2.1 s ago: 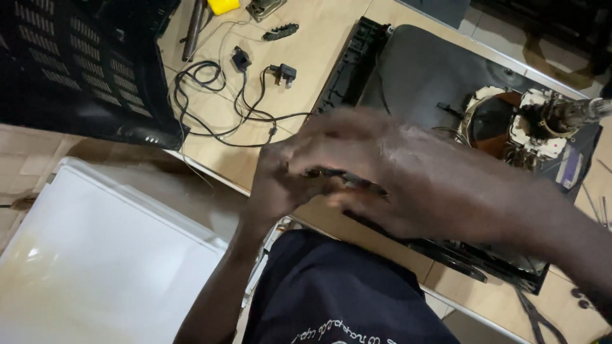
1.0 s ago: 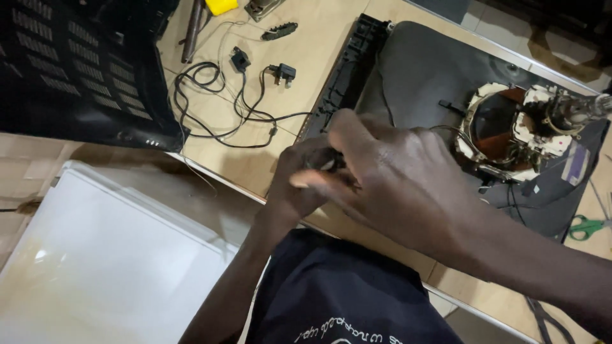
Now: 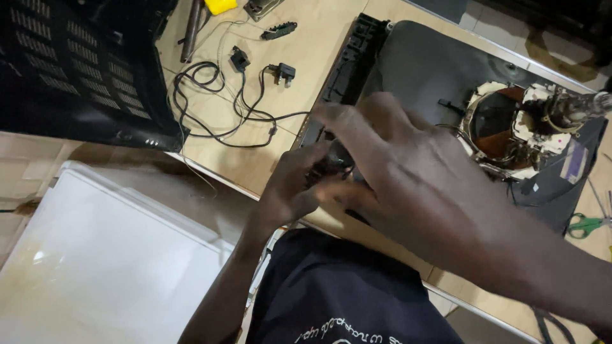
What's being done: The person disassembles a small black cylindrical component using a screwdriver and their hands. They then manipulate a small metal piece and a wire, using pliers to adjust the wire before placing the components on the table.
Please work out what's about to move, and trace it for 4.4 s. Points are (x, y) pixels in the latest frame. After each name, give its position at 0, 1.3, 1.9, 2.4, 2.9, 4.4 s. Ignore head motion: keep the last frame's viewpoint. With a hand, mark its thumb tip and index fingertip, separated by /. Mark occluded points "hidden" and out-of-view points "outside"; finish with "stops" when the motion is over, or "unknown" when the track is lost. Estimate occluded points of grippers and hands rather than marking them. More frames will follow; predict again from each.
black-handled screwdriver: (335, 164) (441, 165) (535, 258) outside outside outside
small metal screw: hidden (322, 179) (295, 163) (534, 247) outside outside
black round washer: hidden hidden (294, 162) (535, 244) outside outside
left hand: (341, 180)/(348, 163) (309, 174)/(323, 169) (306, 172)/(316, 142) (576, 266)/(573, 217) outside outside
right hand: (314, 192)/(320, 114) (454, 172)/(461, 138) unknown

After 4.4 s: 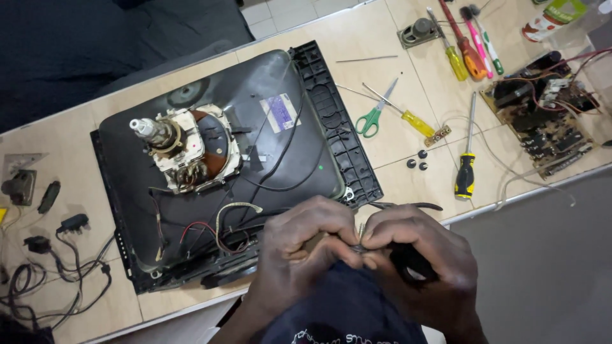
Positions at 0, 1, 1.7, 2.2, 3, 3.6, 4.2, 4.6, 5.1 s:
black-handled screwdriver: (409, 264) (326, 247) (301, 250) (333, 250) (423, 246) (457, 106) (423, 164) (405, 142) (385, 159)
small metal screw: (360, 245) (259, 244) (226, 262) (273, 246) (314, 232) (290, 229) (311, 223) (305, 230) (310, 239)
black round washer: (359, 248) (259, 250) (219, 270) (271, 246) hidden hidden hidden hidden hidden
left hand: (352, 232)/(356, 242) (243, 250)/(253, 246) (197, 275)/(232, 259) (277, 253)/(277, 238) (311, 237)/(325, 226) (292, 232)/(302, 230) (315, 227)/(320, 227) (309, 232)/(316, 233) (313, 245)/(321, 241)
right hand: (368, 246)/(369, 245) (269, 253)/(278, 246) (236, 266)/(239, 236) (282, 244)/(291, 240) (427, 160)/(425, 179) (492, 105)/(523, 111) (434, 168)/(462, 183) (406, 142)/(430, 154) (388, 179)/(402, 186)

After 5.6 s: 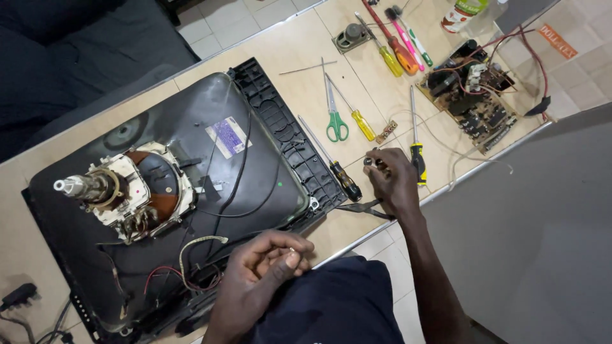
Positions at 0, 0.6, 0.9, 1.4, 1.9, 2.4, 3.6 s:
small metal screw: (292, 250) (285, 252) (273, 235) (300, 218) (287, 214) (353, 162) hidden
bunch of small black washers: (373, 162) (371, 158) (370, 155) (440, 34) outside outside hidden
left hand: (295, 256)/(303, 251) (289, 256)/(296, 250) (276, 238)/(298, 233) (303, 219)/(323, 219) (291, 208)/(304, 208) (348, 160)/(338, 141) (229, 322)/(205, 308)
right hand: (367, 168)/(367, 154) (375, 154)/(373, 148) (372, 159)/(369, 153) (438, 40)/(439, 36) (415, 8)/(412, 4) (371, 161)/(356, 154) (377, 74)/(375, 72)

